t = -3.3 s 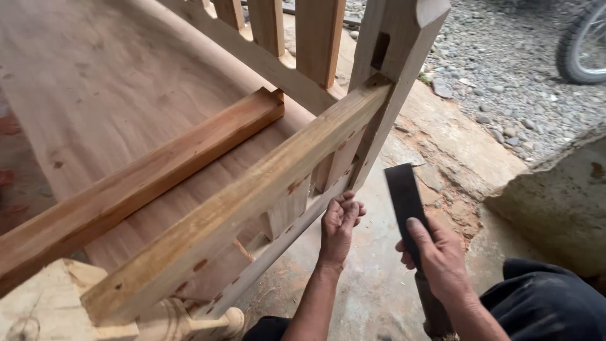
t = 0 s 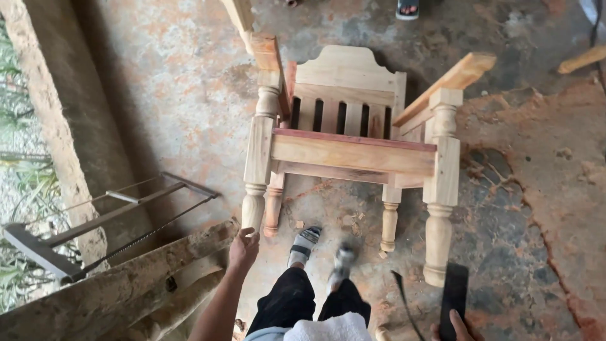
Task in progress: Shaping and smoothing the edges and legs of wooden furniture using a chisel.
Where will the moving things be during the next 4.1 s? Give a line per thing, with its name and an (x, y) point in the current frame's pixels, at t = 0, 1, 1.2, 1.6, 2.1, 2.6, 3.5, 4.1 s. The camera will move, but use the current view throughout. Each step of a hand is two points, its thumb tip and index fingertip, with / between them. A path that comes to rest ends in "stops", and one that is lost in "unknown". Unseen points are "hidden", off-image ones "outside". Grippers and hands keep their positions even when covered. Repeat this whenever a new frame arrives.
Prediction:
wide chisel with wooden handle: hidden (326, 151) (334, 145) (281, 109) (267, 105) (265, 119) (324, 153) (325, 134)
left hand: (260, 234)/(253, 230) (272, 183)/(247, 167) (272, 182)/(250, 175) (274, 187)/(240, 169) stops

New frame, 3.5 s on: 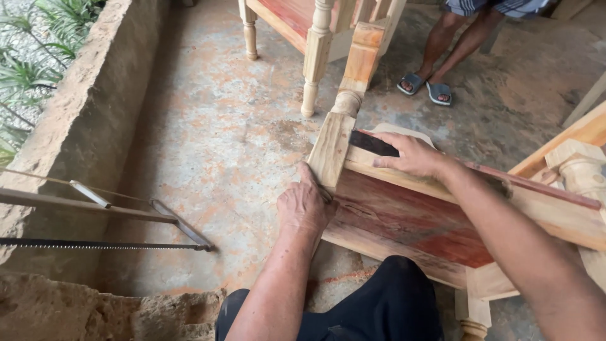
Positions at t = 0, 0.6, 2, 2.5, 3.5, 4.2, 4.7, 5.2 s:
wide chisel with wooden handle: (431, 163) (445, 126) (392, 88) (371, 86) (373, 86) (376, 82) (365, 113) (372, 97)
right hand: (374, 168)/(371, 144) (371, 123)/(384, 125) (357, 131)/(366, 125) (354, 117)/(358, 120) (351, 121)/(358, 122) (351, 114)/(356, 116) (346, 145)/(352, 145) (347, 132)/(354, 134)

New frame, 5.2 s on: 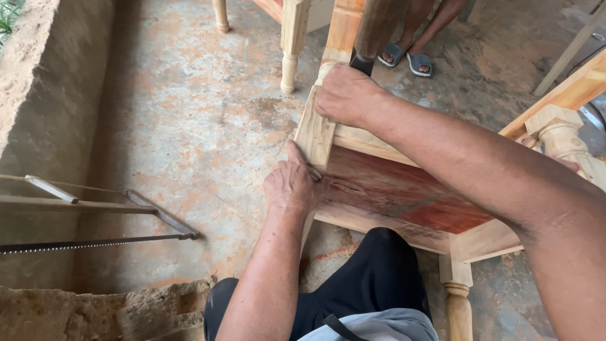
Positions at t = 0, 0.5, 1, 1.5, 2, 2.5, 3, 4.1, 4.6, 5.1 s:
wide chisel with wooden handle: (361, 64) (377, 56) (356, 75) (348, 80) (462, 211) (447, 275) (463, 294) outside outside outside
left hand: (331, 181)/(281, 141) (330, 185)/(282, 140) (330, 184)/(282, 138) (331, 184)/(286, 139) (317, 184)/(282, 136) (305, 164)/(320, 125) (336, 174)/(349, 130) (426, 138)/(394, 110) (453, 135)/(412, 127) (453, 134)/(417, 124)
right hand: (335, 104)/(342, 106) (345, 104)/(351, 101) (331, 120)/(337, 114) (335, 111)/(337, 111) (396, 179)/(407, 181) (445, 230)/(434, 239) (488, 263)/(469, 267) outside outside outside

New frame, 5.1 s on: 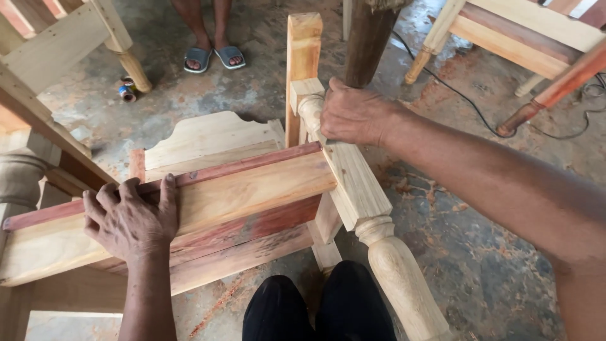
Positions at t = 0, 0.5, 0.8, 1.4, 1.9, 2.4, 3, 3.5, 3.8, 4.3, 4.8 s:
wide chisel with wooden handle: (355, 87) (379, 92) (373, 75) (380, 99) (365, 94) (398, 96) (376, 119) (373, 74) (364, 93) (419, 86) (396, 122)
left hand: (172, 178)/(135, 182) (172, 177)/(135, 180) (169, 176)/(126, 161) (173, 176)/(137, 177) (173, 177)/(140, 180) stops
right hand: (339, 118)/(348, 117) (362, 133)/(371, 129) (355, 117)/(356, 120) (361, 135)/(367, 133) (358, 114)/(358, 116) (376, 135)/(381, 131) (367, 130)/(370, 131) (362, 103)/(362, 105) (355, 118)/(356, 120) (395, 129)/(392, 127) (376, 140)/(382, 143)

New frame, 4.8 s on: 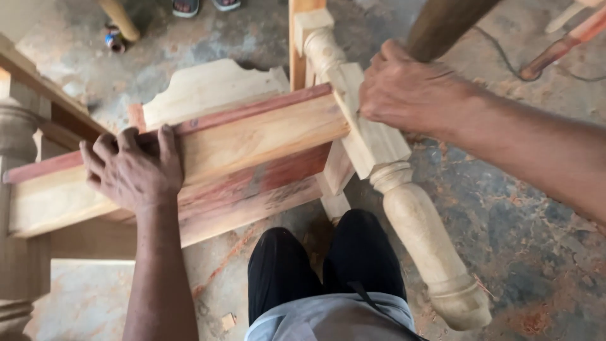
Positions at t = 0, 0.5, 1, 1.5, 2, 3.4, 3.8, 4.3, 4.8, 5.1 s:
wide chisel with wooden handle: (419, 57) (401, 8) (519, 67) (487, 200) outside outside outside outside outside outside
left hand: (167, 134)/(135, 138) (168, 129)/(138, 135) (170, 131)/(135, 137) (387, 119)/(359, 74) (430, 267)/(399, 197) (457, 245)/(392, 249) (453, 250)/(406, 257) (455, 253)/(411, 261) stops
right hand: (392, 81)/(400, 85) (382, 63)/(381, 60) (429, 133)/(460, 122) (472, 165)/(462, 189) (529, 340)/outside (437, 46)/(450, 36) (365, 52)/(367, 55) (386, 58)/(387, 52) (373, 64)/(373, 60) (368, 40)/(370, 39)

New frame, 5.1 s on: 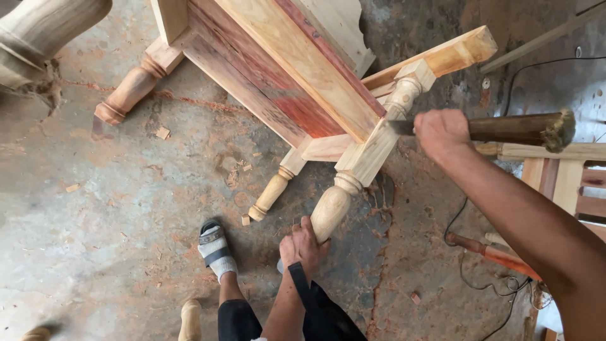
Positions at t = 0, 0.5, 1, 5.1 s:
wide chisel with wooden handle: (471, 130) (457, 139) (439, 137) (391, 206)
left hand: (328, 241)/(308, 226) (328, 241)/(309, 223) (329, 237)/(308, 222) (299, 22)/(247, 51)
right hand: (424, 128)/(425, 129) (415, 143)/(418, 141) (406, 135)/(405, 133) (389, 207)/(385, 206)

